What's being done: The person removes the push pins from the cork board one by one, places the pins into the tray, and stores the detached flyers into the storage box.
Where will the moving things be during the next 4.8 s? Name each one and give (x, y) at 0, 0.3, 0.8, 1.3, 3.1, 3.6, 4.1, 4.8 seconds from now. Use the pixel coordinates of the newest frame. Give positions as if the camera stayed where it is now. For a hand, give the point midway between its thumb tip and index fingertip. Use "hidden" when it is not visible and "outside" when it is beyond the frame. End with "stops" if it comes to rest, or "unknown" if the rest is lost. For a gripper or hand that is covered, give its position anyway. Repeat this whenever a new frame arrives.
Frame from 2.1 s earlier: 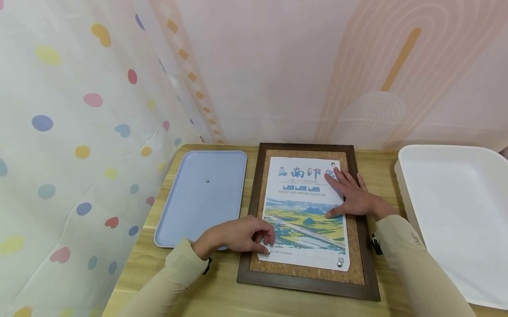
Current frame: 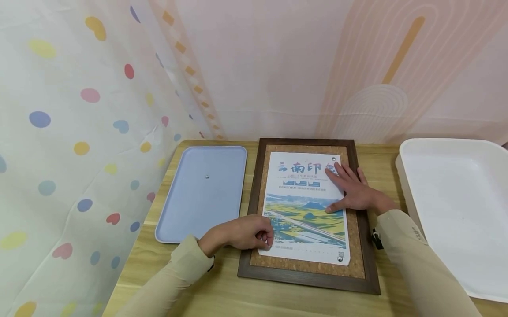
left hand: (258, 246) (257, 246) (257, 245) (257, 245) (252, 223) (239, 210) (229, 198) (209, 192)

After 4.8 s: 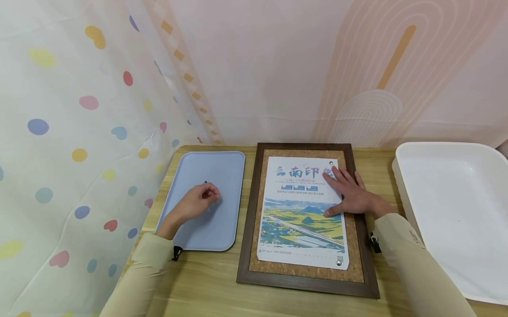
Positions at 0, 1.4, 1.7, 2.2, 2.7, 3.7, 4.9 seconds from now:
left hand: (208, 197) (190, 187) stops

